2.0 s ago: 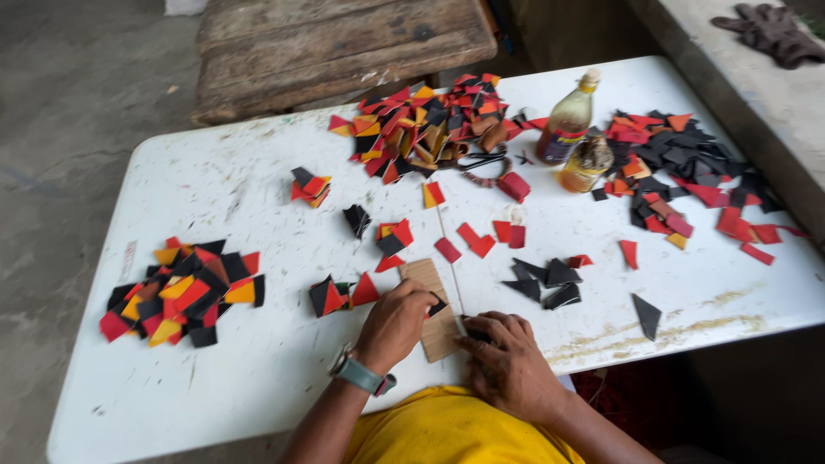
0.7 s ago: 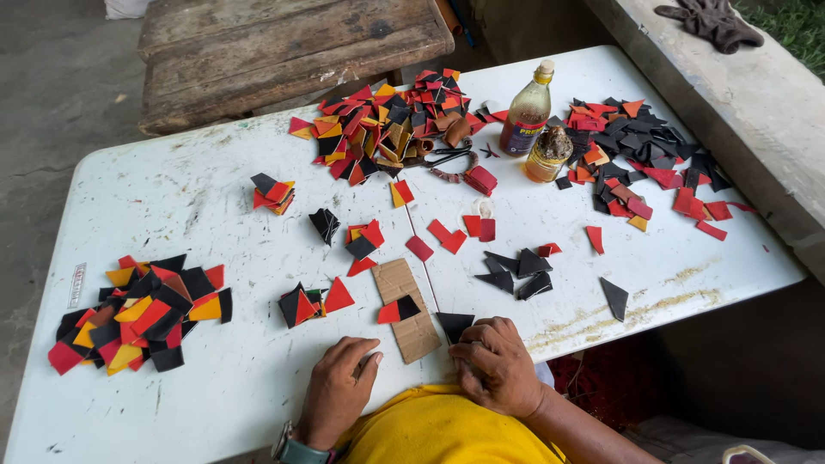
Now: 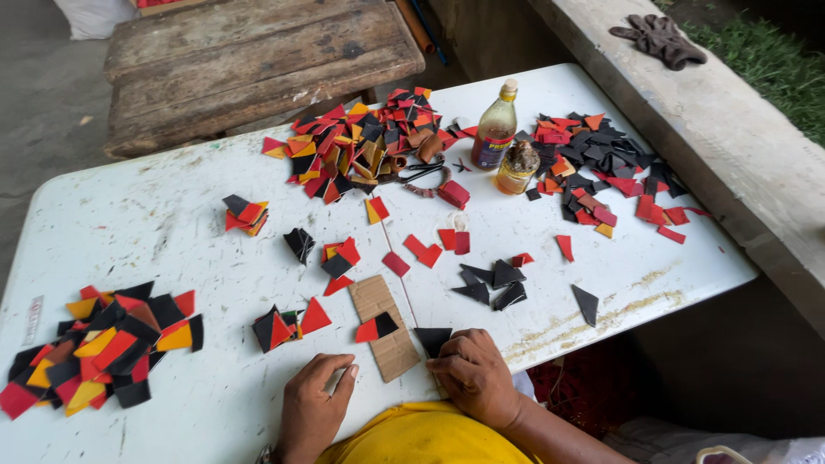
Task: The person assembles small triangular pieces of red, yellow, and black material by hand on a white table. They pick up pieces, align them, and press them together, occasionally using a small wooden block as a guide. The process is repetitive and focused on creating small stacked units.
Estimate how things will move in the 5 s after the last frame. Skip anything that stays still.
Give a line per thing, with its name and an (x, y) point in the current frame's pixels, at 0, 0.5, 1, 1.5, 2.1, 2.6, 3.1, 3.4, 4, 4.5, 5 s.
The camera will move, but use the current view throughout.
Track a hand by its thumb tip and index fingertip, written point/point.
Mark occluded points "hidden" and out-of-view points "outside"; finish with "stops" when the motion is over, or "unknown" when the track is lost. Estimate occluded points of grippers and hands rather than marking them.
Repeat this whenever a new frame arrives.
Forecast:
small red tapered piece: (565, 246) (565, 246) (571, 234) (410, 322) stops
left hand: (353, 370)/(348, 361) (343, 377)/(340, 368) (353, 359)/(347, 350) (387, 334)/(375, 320) (385, 323)/(380, 320) (388, 326)/(380, 323) (392, 335)/(388, 317) (389, 334)/(391, 321) (393, 336)/(390, 326) stops
right hand: (436, 372)/(433, 366) (507, 287)/(509, 275) (577, 234)/(582, 226) (410, 316)/(407, 306) (412, 317)/(410, 308) (409, 321)/(409, 312) (414, 320)/(408, 300) (416, 337)/(408, 318) (416, 340)/(413, 326) (415, 340)/(414, 327) (412, 330)/(413, 328)

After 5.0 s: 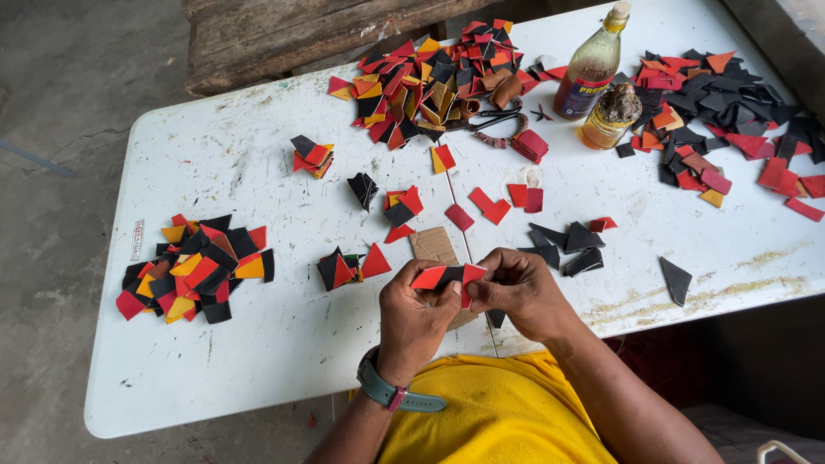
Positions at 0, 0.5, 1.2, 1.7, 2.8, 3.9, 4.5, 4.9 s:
red and black joined strip piece: (438, 277) (433, 280) (432, 280) (436, 279) (434, 278) (257, 294) (237, 309) (237, 309)
small red tapered piece: (472, 281) (469, 282) (457, 266) (452, 284) hidden (272, 288) (258, 291) (258, 291)
left hand: (458, 286)/(450, 272) (452, 289)/(447, 277) (449, 283)/(437, 273) (432, 283)/(436, 266) (431, 284)/(427, 269) (260, 290)/(255, 280) (340, 271)/(328, 251) (344, 273)/(331, 263)
right hand: (475, 284)/(476, 281) (475, 288)/(476, 293) (461, 277)/(464, 280) (456, 282)/(451, 274) (454, 284)/(448, 280) (445, 327)/(428, 308) (385, 285)/(370, 267) (366, 283)/(344, 237)

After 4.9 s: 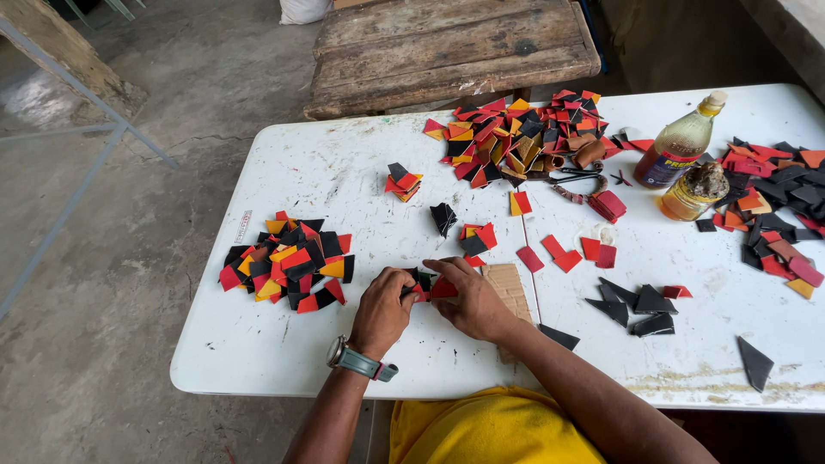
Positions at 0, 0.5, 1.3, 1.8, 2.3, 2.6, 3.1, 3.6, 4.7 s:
black piece with red triangle: (412, 291) (402, 298) (500, 317) (508, 316) stops
left hand: (417, 295)/(408, 282) (397, 296)/(388, 292) (498, 314)/(494, 306) (509, 316)/(498, 302) (507, 315)/(498, 279) (505, 321)/(490, 283) (504, 321)/(494, 283) (505, 318)/(493, 291) (505, 321)/(486, 295)
right hand: (438, 308)/(427, 261) (435, 311)/(416, 286) (535, 379)/(530, 331) (542, 375)/(541, 337) (584, 410)/(580, 399) (580, 408)/(580, 399) (585, 412)/(584, 404) (593, 415)/(593, 403) (726, 351)/(724, 341)

